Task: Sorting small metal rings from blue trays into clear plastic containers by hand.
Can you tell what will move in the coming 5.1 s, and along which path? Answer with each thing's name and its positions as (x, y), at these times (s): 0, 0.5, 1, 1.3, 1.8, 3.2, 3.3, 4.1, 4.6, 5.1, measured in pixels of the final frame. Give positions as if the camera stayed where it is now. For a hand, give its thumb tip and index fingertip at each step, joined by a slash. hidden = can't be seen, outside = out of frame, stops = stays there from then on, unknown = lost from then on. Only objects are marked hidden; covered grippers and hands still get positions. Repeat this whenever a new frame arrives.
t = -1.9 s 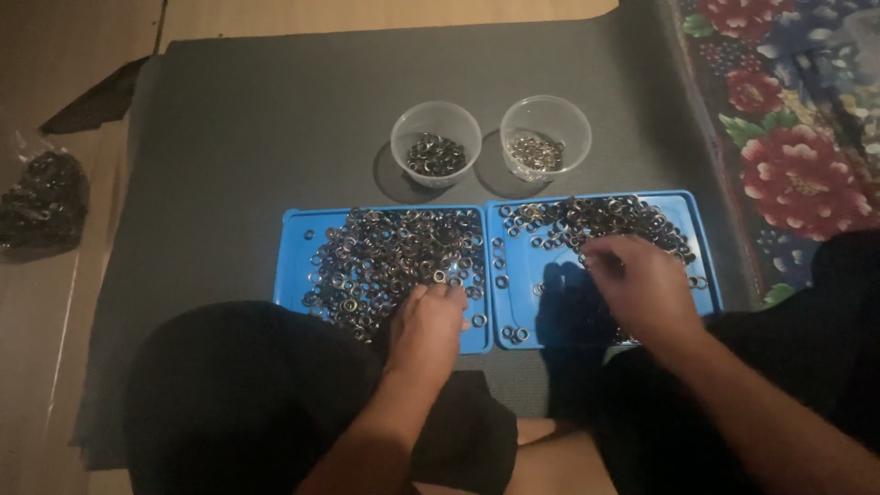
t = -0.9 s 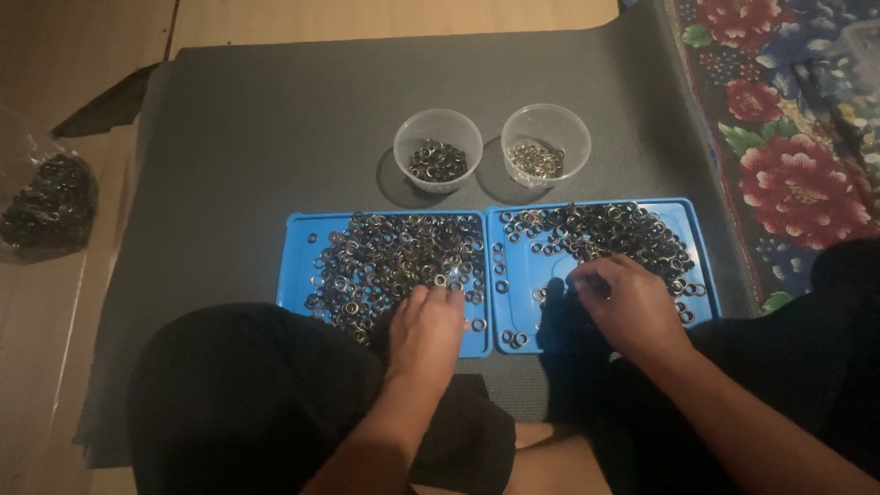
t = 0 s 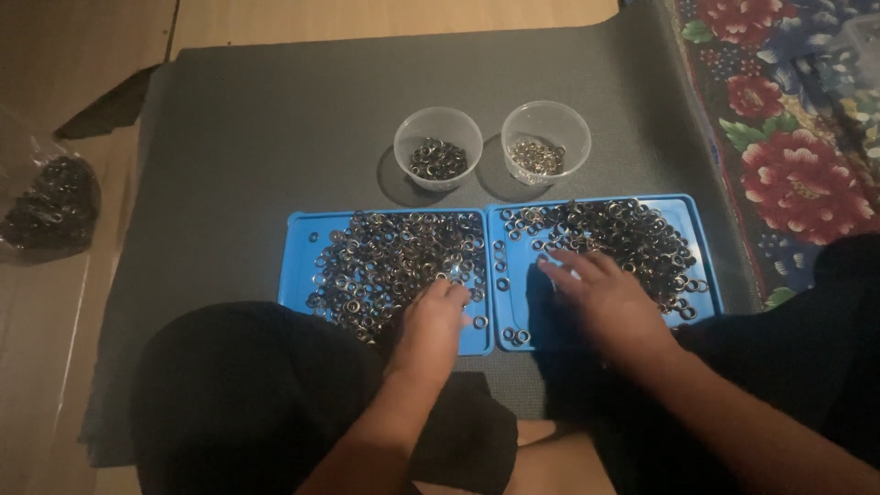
small bunch of silver metal rings: hidden hidden hidden (452, 277) (451, 279) (480, 317) (481, 318) hidden hidden (437, 298)
left hand: (468, 318)/(467, 305) (463, 312)/(456, 306) (463, 299)/(458, 305) (456, 287)/(454, 282) (444, 281)/(454, 275) (481, 326)/(485, 323) (483, 326)/(486, 325) (452, 295)/(459, 301) (450, 295)/(450, 304) (435, 313)/(439, 305)
right hand: (573, 304)/(542, 268) (577, 295)/(562, 297) (618, 268)/(617, 259) (599, 281)/(593, 270) (588, 285)/(591, 259) (568, 299)/(563, 298) (570, 296)/(565, 297) (554, 286)/(534, 274) (546, 289)/(539, 289) (572, 296)/(563, 292)

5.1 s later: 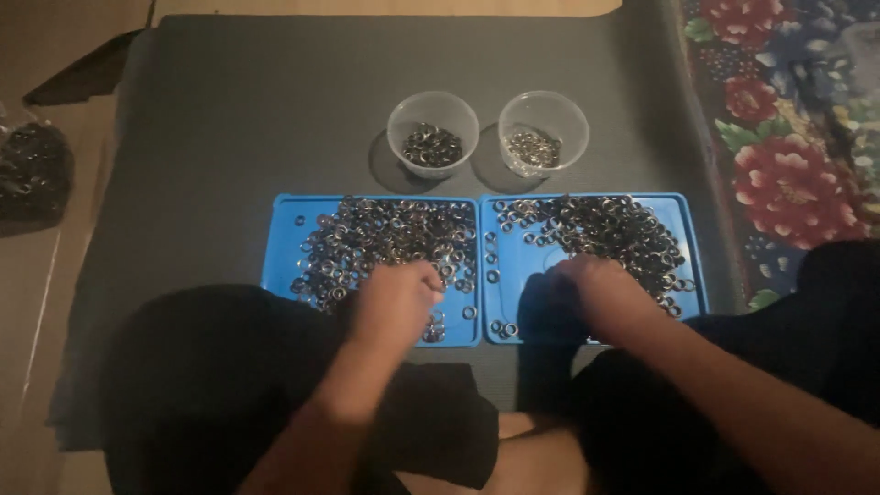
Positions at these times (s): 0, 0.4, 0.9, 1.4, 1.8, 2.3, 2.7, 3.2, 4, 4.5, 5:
left hand: (431, 302)/(435, 295) (433, 299)/(438, 295) (421, 296)/(425, 291) (432, 297)/(429, 287) (433, 288)/(425, 290) (436, 295)/(435, 284) (434, 296)/(427, 274) (438, 300)/(436, 277) (431, 296)/(430, 284) stops
right hand: (568, 292)/(559, 288) (561, 293)/(552, 288) (578, 290)/(566, 279) stops

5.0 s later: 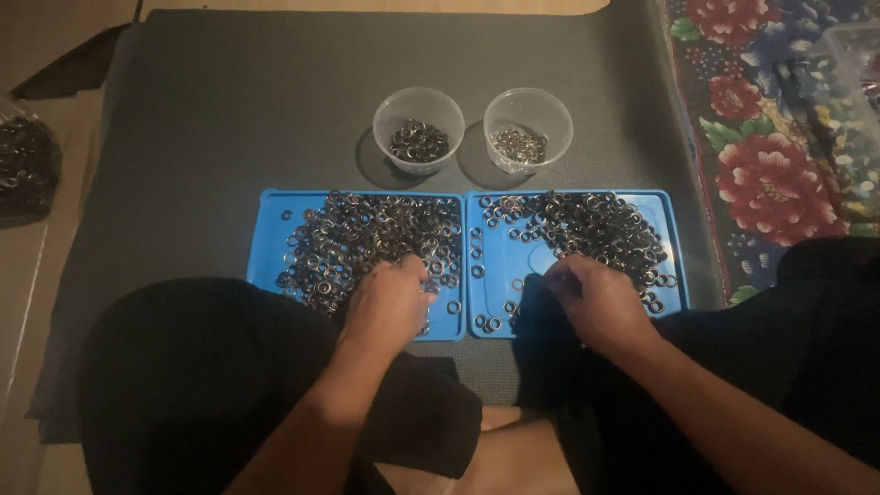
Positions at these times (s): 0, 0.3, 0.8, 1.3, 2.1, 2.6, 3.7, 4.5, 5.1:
small bunch of silver metal rings: hidden hidden hidden (427, 285) (511, 191) (534, 142) hidden hidden hidden
left hand: (425, 300)/(419, 285) (410, 286)/(410, 285) (426, 285)/(435, 269) (429, 299)/(428, 295) (515, 199)/(511, 195) (537, 146)/(519, 141) (413, 262)/(395, 238) (388, 248)/(388, 243) (419, 277)/(414, 265)
right hand: (564, 288)/(550, 277) (564, 290)/(549, 278) (565, 296)/(549, 282) (563, 289)/(549, 278) (562, 286)/(555, 272) (568, 288)/(562, 273) (591, 250)/(584, 239) (585, 272)/(574, 248) (589, 269)/(583, 258)

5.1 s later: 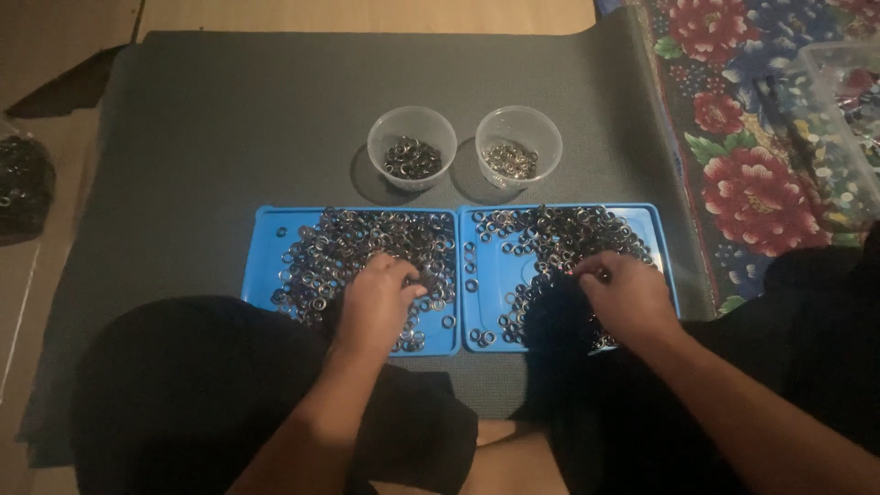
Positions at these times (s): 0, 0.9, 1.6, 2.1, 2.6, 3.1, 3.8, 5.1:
left hand: (419, 293)/(414, 281) (401, 262)/(384, 260) (383, 247)/(377, 257) (396, 275)/(381, 268) (408, 276)/(392, 272) (362, 240)/(367, 250) (404, 267)/(391, 260) (359, 250)/(358, 250)
right hand: (587, 284)/(581, 273) (587, 301)/(581, 287) (601, 265)/(586, 273) (589, 306)/(585, 295) (575, 296)/(583, 294) (580, 270)/(586, 271) (574, 301)/(579, 298) (564, 295)/(577, 296)

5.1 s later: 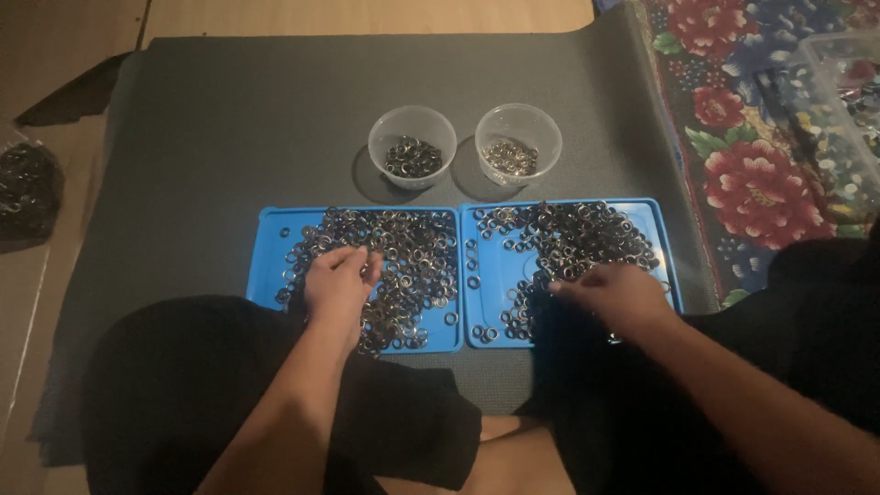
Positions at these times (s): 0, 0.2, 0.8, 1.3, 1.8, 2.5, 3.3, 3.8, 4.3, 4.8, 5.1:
left hand: (357, 249)/(356, 249) (347, 246)/(356, 243) (373, 261)/(353, 258) (350, 241)/(338, 249) (342, 248)/(360, 256) (378, 259)/(366, 262) (359, 239)/(361, 244) (362, 238)/(368, 240) (361, 233)/(372, 253) (371, 253)/(357, 246) (373, 262)/(367, 259)
right hand: (563, 292)/(576, 292) (554, 317)/(563, 306) (561, 272)/(568, 282) (580, 264)/(579, 272) (581, 268)/(596, 280) (566, 298)/(574, 292) (570, 296)/(574, 291) (584, 265)/(578, 279) (564, 261)/(561, 273) (576, 254)/(590, 277) (592, 268)/(599, 284)

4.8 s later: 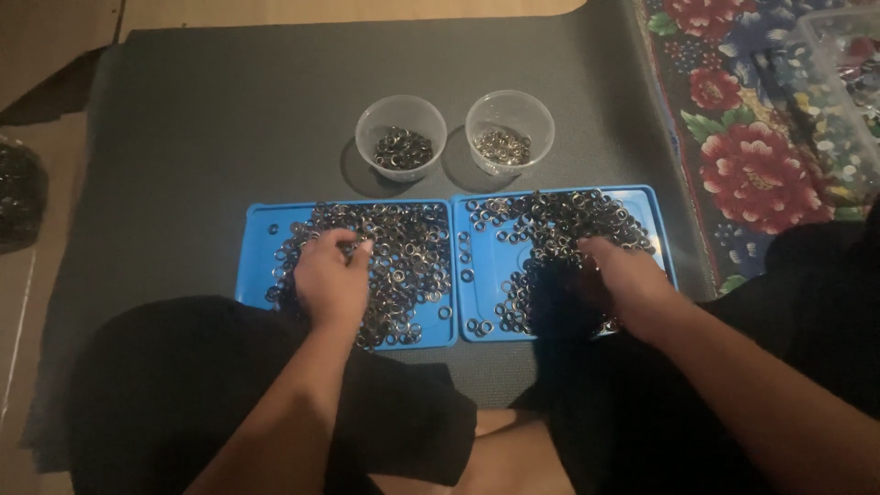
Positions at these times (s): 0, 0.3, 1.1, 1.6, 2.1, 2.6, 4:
left hand: (363, 248)/(350, 242) (366, 257)/(360, 255) (356, 254)/(366, 246) (410, 289)/(390, 279) (384, 256)/(371, 261) (364, 253)/(361, 251) (373, 255)/(385, 247)
right hand: (571, 244)/(586, 267) (588, 258)/(595, 274) (565, 285)/(575, 282) (569, 260)/(573, 262) (556, 280)/(571, 278) (567, 283)/(570, 280) (546, 305)/(557, 293)

